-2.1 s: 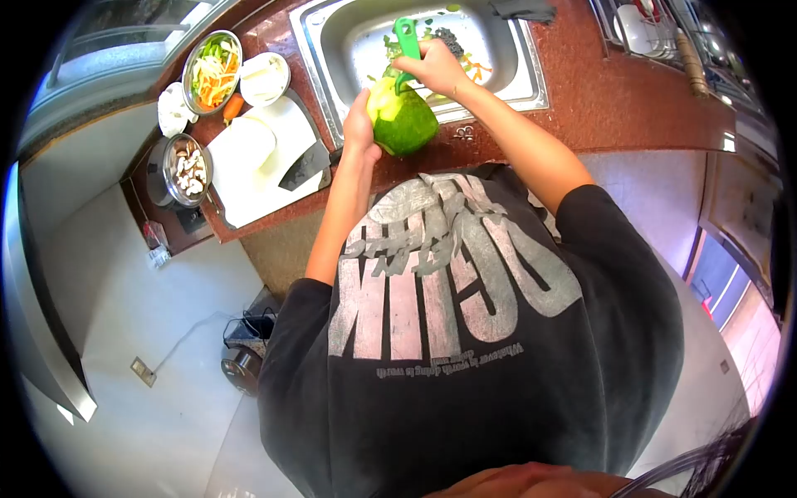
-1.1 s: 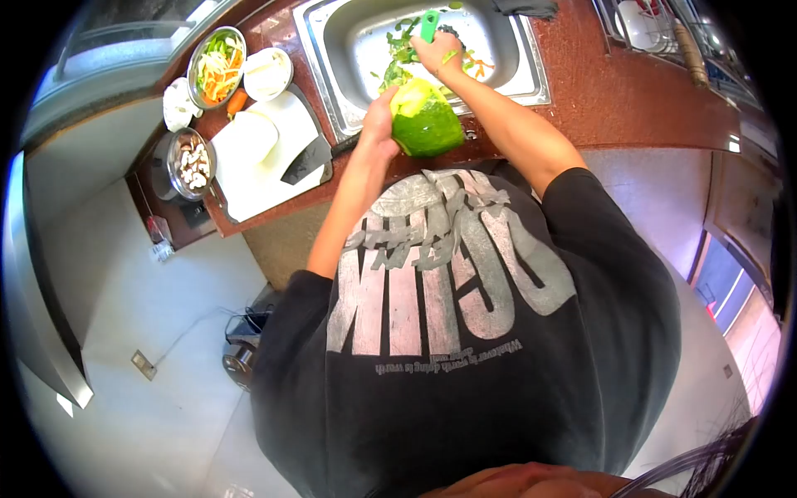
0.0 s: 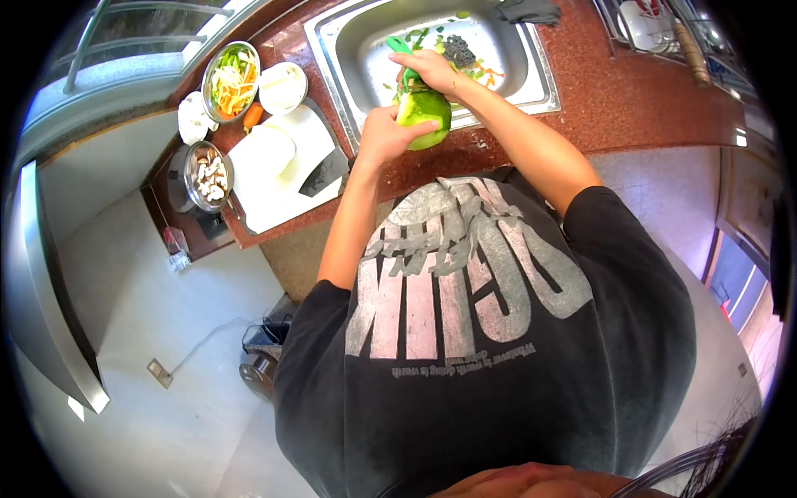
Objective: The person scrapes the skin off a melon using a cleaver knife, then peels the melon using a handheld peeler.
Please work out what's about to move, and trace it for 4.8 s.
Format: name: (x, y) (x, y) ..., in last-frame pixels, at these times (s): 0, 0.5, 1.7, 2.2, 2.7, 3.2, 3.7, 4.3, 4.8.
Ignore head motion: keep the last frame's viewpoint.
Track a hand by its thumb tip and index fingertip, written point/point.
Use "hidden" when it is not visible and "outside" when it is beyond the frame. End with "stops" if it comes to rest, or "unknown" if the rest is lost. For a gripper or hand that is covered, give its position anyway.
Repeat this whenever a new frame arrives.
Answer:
green handheld peeler: (405, 59) (416, 69) (418, 68) (405, 63) (414, 55) (406, 61) (393, 64) (410, 48) (397, 66)
left hand: (432, 127)/(424, 118) (434, 114)/(429, 118) (435, 121)/(429, 114) (430, 109)/(422, 110) (425, 108)/(406, 109) (434, 106)/(414, 102) (429, 111)/(414, 101) (428, 112)/(414, 100) (436, 111)/(424, 111)
right hand: (391, 59)/(396, 75) (397, 81)/(399, 92) (403, 69)/(398, 86) (391, 70)/(389, 79) (398, 56)/(388, 69) (389, 70)/(381, 77) (379, 72)/(384, 84) (391, 56)/(391, 68) (383, 76)/(393, 84)

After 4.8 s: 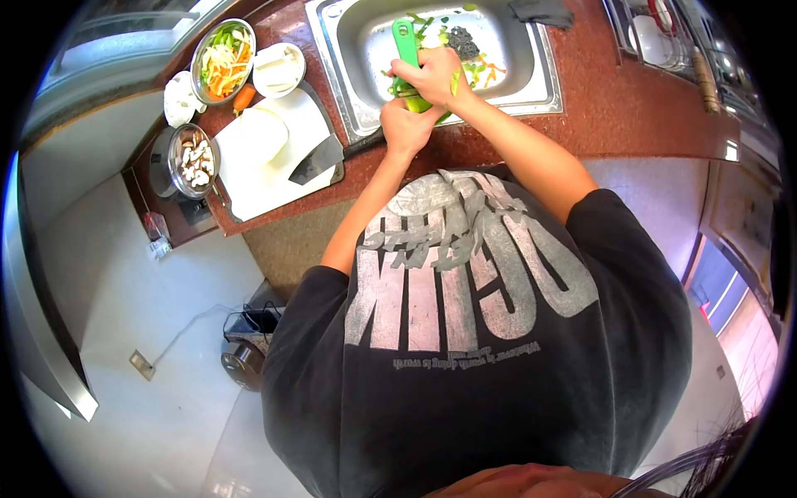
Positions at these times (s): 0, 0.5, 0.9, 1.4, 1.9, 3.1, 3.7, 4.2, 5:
green melon piece: (422, 102) (424, 91) (430, 94) (432, 97) (425, 103) (404, 92) (406, 90) (400, 93) (408, 94)
green handheld peeler: (407, 55) (449, 26) (427, 38) (427, 42) (455, 54) (430, 69) (479, 34) (418, 58) (482, 30)
left hand: (443, 104)/(429, 103) (439, 102)/(426, 86) (449, 112)/(432, 97) (446, 112)/(438, 99) (438, 119)/(431, 103) (443, 105)/(423, 91) (432, 106)/(412, 82) (434, 93)/(405, 71) (427, 108)/(403, 75)
right hand: (393, 64)/(401, 73) (428, 29)/(435, 41) (404, 46)/(400, 58) (409, 48)/(401, 63) (443, 58)/(457, 69) (411, 64)/(403, 62) (463, 29)/(458, 37) (394, 57)/(382, 57) (468, 17)/(453, 21)

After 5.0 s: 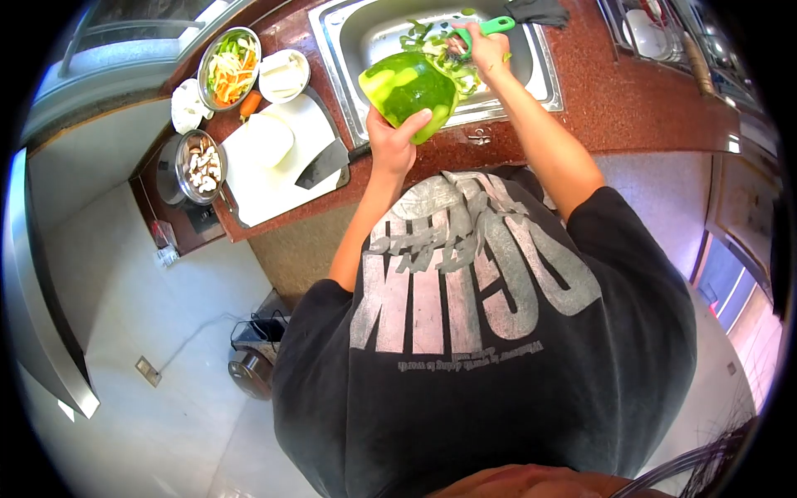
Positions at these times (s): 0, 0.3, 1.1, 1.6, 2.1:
green handheld peeler: (481, 32) (472, 37) (424, 71) (495, 29) (432, 65)
left hand: (429, 108)/(405, 77) (429, 103)/(408, 79) (438, 105)/(412, 76) (442, 111)/(413, 76) (446, 103)/(413, 70)
right hand: (466, 20)/(452, 25) (462, 28)/(445, 33) (399, 76)/(387, 76) (479, 24)/(471, 26) (414, 60)/(400, 61)

